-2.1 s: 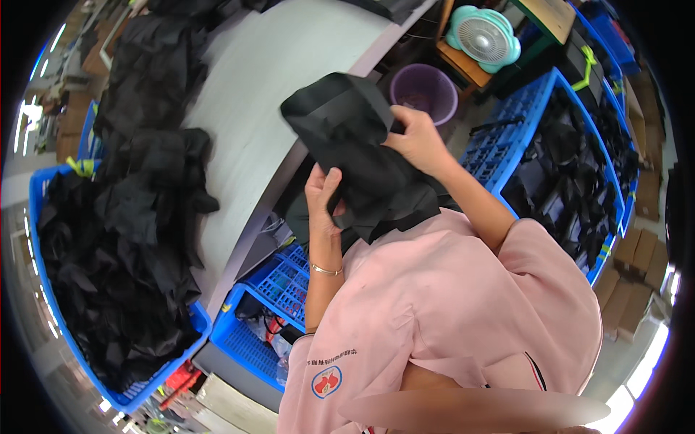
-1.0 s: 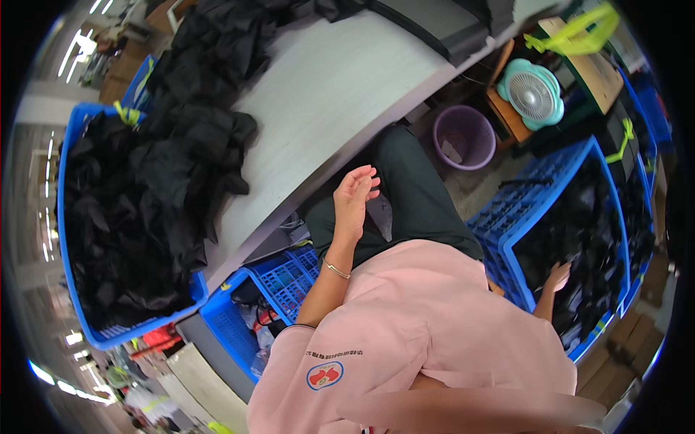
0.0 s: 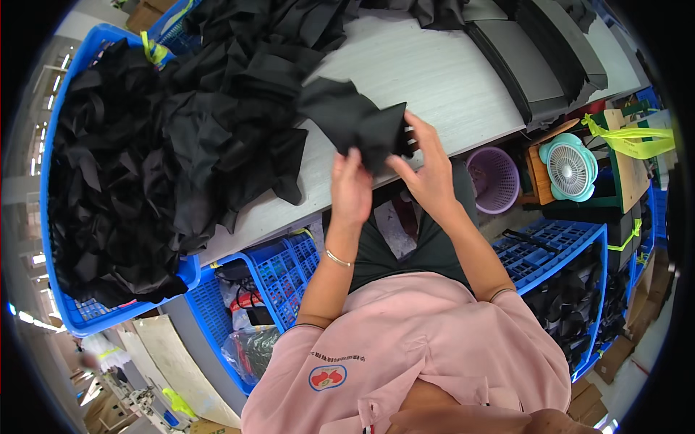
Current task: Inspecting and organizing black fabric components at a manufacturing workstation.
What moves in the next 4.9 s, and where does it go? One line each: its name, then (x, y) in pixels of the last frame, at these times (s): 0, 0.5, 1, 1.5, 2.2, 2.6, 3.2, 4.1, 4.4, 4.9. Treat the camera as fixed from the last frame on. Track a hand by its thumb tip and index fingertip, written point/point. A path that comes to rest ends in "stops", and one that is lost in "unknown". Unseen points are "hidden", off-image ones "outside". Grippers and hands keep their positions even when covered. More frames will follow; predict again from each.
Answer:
black fabric bag: (356, 122) (380, 137) (467, 198) (473, 208) (443, 157) (383, 172) (400, 221) (438, 216) (416, 181) (370, 198)
left hand: (351, 148)/(348, 129) (391, 168)/(394, 156) (465, 273)/(473, 251) (438, 151)/(433, 140) (407, 148)/(417, 144) (347, 112)/(350, 110) (378, 166)/(384, 171) (432, 229)/(435, 201) (426, 217)/(429, 197) (407, 191)/(400, 161)
right hand: (397, 158)/(413, 117) (424, 198)/(422, 188) (437, 141)/(438, 117) (462, 183)/(469, 152) (415, 155)/(418, 134) (428, 226)/(428, 206) (429, 212)/(425, 197) (371, 220)/(373, 227) (385, 213)/(380, 222) (379, 240)/(374, 238)

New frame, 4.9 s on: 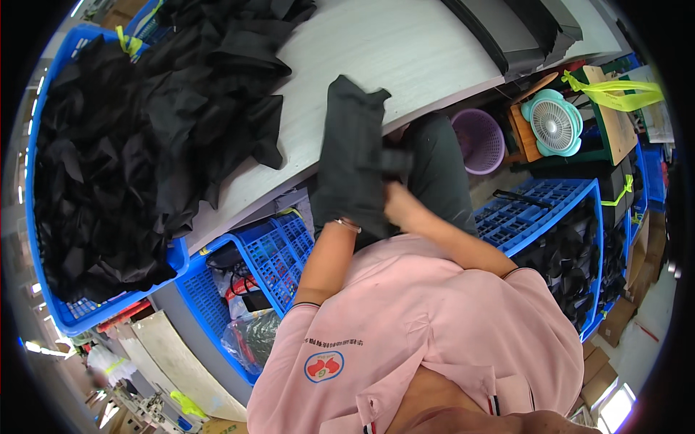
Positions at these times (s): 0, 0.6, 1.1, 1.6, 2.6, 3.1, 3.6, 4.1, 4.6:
black fabric bag: (353, 157) (345, 193) (374, 173) (357, 160) (384, 76) (389, 66) (378, 57) (376, 52) (378, 48)
left hand: (389, 143)/(379, 114) (336, 103)/(339, 87) (382, 149)/(378, 124) (386, 151)/(381, 122) (343, 87)/(326, 77) (363, 78)/(375, 61) (348, 81)/(336, 74) (358, 93)/(345, 85) (372, 79)/(352, 53)
right hand: (367, 203)/(362, 202) (386, 159)/(395, 150) (415, 104)/(402, 104) (411, 133)/(412, 106) (403, 102)/(406, 87) (404, 84)/(412, 74) (428, 68)/(434, 68) (422, 80)/(428, 80) (480, 43)/(495, 42)

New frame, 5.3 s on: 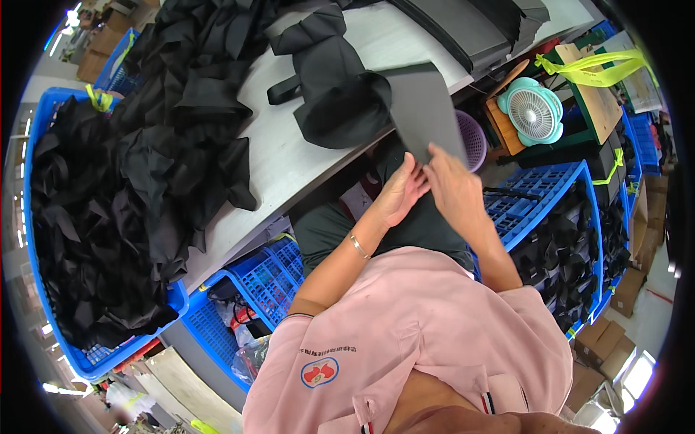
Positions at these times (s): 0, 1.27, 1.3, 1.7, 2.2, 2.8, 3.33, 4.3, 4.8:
black fabric bag: (331, 81) (342, 64) (347, 66) (365, 90) (391, 101) (387, 113) (387, 109) (383, 104) (366, 108)
dark gray stiffener panel: (424, 114) (382, 152) (384, 149) (397, 163) (411, 180) (403, 186) hidden hidden hidden
left hand: (404, 154)/(427, 151) (336, 130)/(341, 102) (343, 131)/(351, 104) (389, 179)/(402, 160) (383, 171)/(362, 133) (385, 176)/(381, 141) (370, 187)/(356, 152) (364, 174)/(368, 163) (379, 193)/(377, 178)
right hand: (431, 168)/(436, 159) (409, 188)/(410, 157) (408, 185)/(408, 154) (390, 144)/(389, 132) (412, 125)/(399, 115) (409, 136)/(392, 125) (397, 133)/(391, 123) (369, 170)/(368, 149) (353, 179)/(353, 166)

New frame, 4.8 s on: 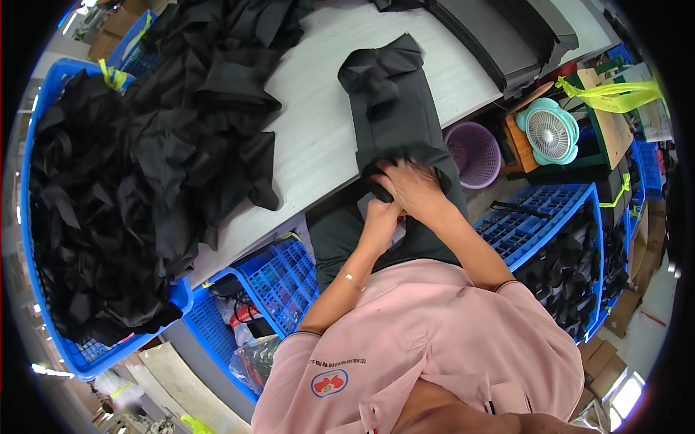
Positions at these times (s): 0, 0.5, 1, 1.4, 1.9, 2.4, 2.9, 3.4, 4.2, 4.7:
black fabric bag: (396, 114) (390, 139) (377, 158) (421, 197) (439, 233) (443, 236) (448, 227) (524, 222) (552, 272) hidden
black fabric bag: (236, 85) (236, 85) (236, 85) (236, 85) (236, 85) (236, 85) hidden hidden (231, 83) (315, 103)
left hand: (404, 202)/(401, 186) (399, 137)/(390, 96) (342, 186)/(335, 158) (382, 215)/(366, 174) (417, 251)/(415, 225) (408, 234)/(410, 214) (427, 227)/(412, 218) (468, 271)/(480, 243) (261, 127)/(261, 111) (303, 97)/(305, 89)
right hand: (379, 185)/(379, 172) (374, 206)/(374, 194) (376, 241)/(376, 227) (471, 211)/(472, 200) (458, 205)/(461, 212) (462, 220)/(469, 212) (459, 212)/(471, 203) (501, 263)/(511, 249) (540, 231)/(548, 224) (389, 161)/(381, 152)

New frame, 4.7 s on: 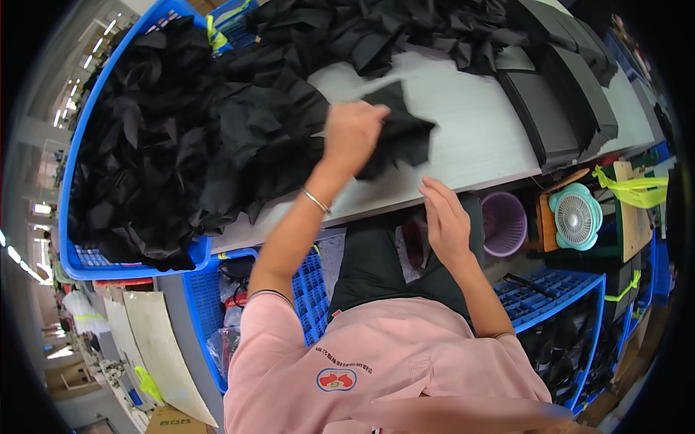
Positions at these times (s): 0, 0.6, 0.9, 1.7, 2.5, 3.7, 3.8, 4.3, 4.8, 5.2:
black fabric bag: (389, 130) (462, 213) (472, 232) (463, 196) (431, 226) (398, 253) (395, 252) (404, 236) (407, 225) (403, 219)
left hand: (379, 122)/(383, 116) (457, 291)/(472, 274) (446, 205)/(436, 185) (434, 180)/(443, 178) (420, 176)/(421, 182) (441, 222)/(431, 189) (439, 221)/(430, 192) (399, 251)/(407, 225) (424, 250)/(431, 222) (403, 225)/(409, 205)
right hand: (433, 198)/(429, 188) (453, 152)/(452, 137) (458, 173)/(455, 151) (451, 165)/(453, 154) (446, 200)/(442, 194) (438, 234)/(448, 219) (435, 227)/(441, 216) (475, 199)/(466, 206) (447, 218)/(454, 189) (445, 228)/(449, 224)

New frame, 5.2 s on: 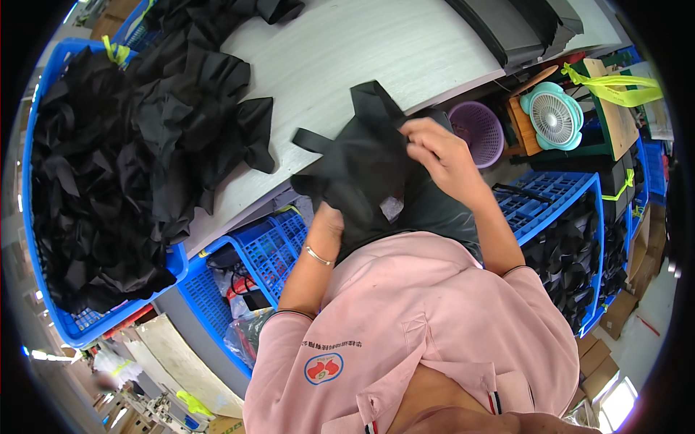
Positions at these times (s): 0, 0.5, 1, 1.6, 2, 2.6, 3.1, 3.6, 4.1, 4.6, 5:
black fabric bag: (356, 157) (354, 74) (366, 71) (366, 68) (374, 67) (357, 63) (338, 59) (344, 62) (349, 43) stops
dark gray stiffener panel: (498, 26) (498, 26) (498, 26) (498, 26) (498, 26) (498, 26) (498, 26) (498, 26) (486, 10) (457, 56) (447, 151)
left hand: (362, 164)/(363, 140) (342, 140)/(350, 135) (340, 101)/(337, 89) (368, 101)/(355, 88) (371, 104)/(356, 93) (320, 103)/(311, 98) (286, 82)/(269, 88) (326, 121)/(303, 95) (340, 61)/(331, 49) (405, 124)/(418, 114) (436, 160)/(473, 154)
right hand: (409, 155)/(411, 149) (414, 26)/(418, 6) (389, 89)/(380, 80) (420, 65)/(390, 66) (402, 82)/(378, 69) (404, 75)/(415, 73) (397, 83)/(411, 68) (406, 87)/(415, 72) (489, 37)/(502, 28) (469, 109)/(473, 104) (457, 214)/(452, 203)

